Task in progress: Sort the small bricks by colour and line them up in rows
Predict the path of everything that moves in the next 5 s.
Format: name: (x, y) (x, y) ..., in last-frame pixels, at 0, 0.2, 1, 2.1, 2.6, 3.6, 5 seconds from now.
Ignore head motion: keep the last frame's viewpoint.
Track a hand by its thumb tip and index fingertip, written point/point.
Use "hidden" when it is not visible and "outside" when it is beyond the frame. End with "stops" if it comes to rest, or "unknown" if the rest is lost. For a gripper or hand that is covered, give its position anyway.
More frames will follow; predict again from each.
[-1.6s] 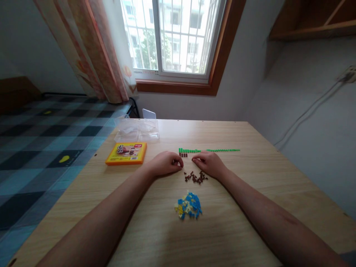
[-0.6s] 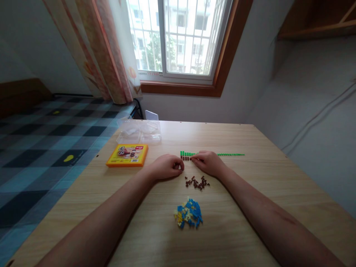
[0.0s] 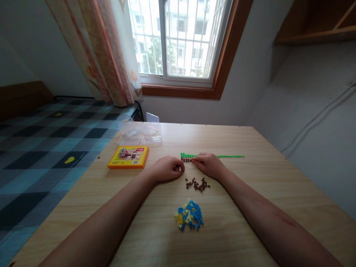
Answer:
short brown brick: hidden hidden (183, 171) (192, 160) stops
left hand: (179, 173)/(182, 174) (179, 174)/(183, 174) (180, 172)/(175, 170) (177, 173)/(174, 171) stops
right hand: (194, 162)/(190, 162) (194, 162)/(190, 161) (190, 174)/(184, 174) (195, 161)/(194, 163) (195, 161)/(193, 162) (193, 176)/(194, 175) (203, 177)/(201, 177)

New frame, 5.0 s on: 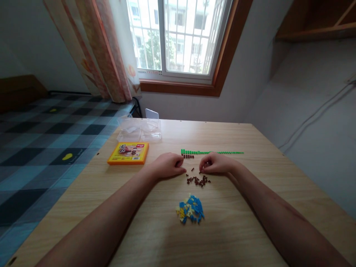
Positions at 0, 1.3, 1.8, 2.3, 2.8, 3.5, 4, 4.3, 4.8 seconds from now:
left hand: (184, 171)/(176, 169) (186, 173)/(178, 169) (190, 178)/(180, 172) (191, 178)/(181, 172) (191, 177)/(181, 172) (191, 178)/(182, 172) (189, 172)/(180, 171) (188, 175)/(179, 171) (192, 175)/(182, 173)
right hand: (204, 172)/(201, 173) (197, 170)/(197, 169) (196, 170)/(200, 171) (197, 169)/(201, 171) (198, 167)/(201, 169) stops

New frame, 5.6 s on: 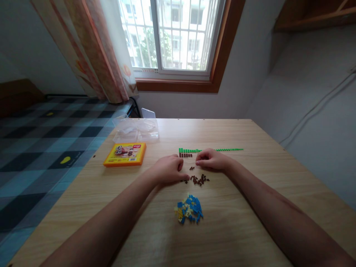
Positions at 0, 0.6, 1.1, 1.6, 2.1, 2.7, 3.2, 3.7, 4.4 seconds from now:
left hand: (188, 178)/(179, 172) (189, 172)/(179, 172) (187, 175)/(178, 171) (188, 168)/(179, 172) (188, 168)/(178, 172) (182, 166)/(180, 167) (184, 167)/(182, 168) stops
right hand: (196, 165)/(199, 167) (196, 164)/(199, 167) (196, 164)/(199, 167) (195, 164)/(199, 167) (196, 165)/(199, 167) (196, 166)/(199, 168) (201, 173)/(200, 171) (198, 168)/(197, 169) (197, 164)/(195, 165)

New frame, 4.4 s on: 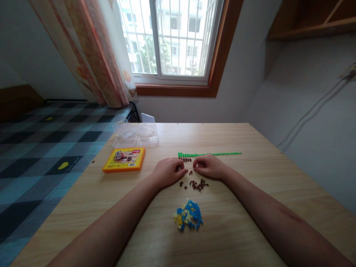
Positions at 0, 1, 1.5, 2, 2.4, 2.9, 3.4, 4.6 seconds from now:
thin brown brick: (194, 170) (195, 162) (194, 160) stops
right hand: (196, 169)/(195, 170) (196, 162)/(194, 163) (196, 161)/(193, 161) (196, 161)/(192, 161) (196, 162)/(192, 161) (196, 162)/(192, 161) (195, 162)/(192, 161) (194, 167)/(191, 167)

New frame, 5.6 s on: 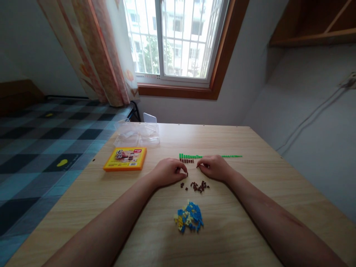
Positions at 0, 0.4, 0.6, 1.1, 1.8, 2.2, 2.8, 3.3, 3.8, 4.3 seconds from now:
thin brown brick: (187, 174) (187, 174) (187, 174) (187, 174) (187, 174) (187, 174) (188, 175) (198, 162) stops
right hand: (201, 166)/(197, 167) (200, 166)/(199, 167) (201, 164)/(198, 166) (198, 163)/(194, 163) (199, 163)/(194, 163) (200, 165)/(195, 166) (194, 176)/(189, 178) (202, 164)/(197, 164) stops

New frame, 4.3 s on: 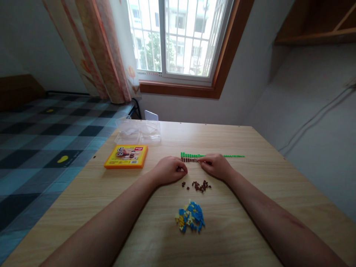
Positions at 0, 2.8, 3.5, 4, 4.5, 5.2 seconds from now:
right hand: (202, 163)/(197, 162) (207, 166)/(202, 165) (209, 176)/(203, 177) (208, 177)/(204, 178) (209, 179)/(204, 182) (208, 179)/(205, 181)

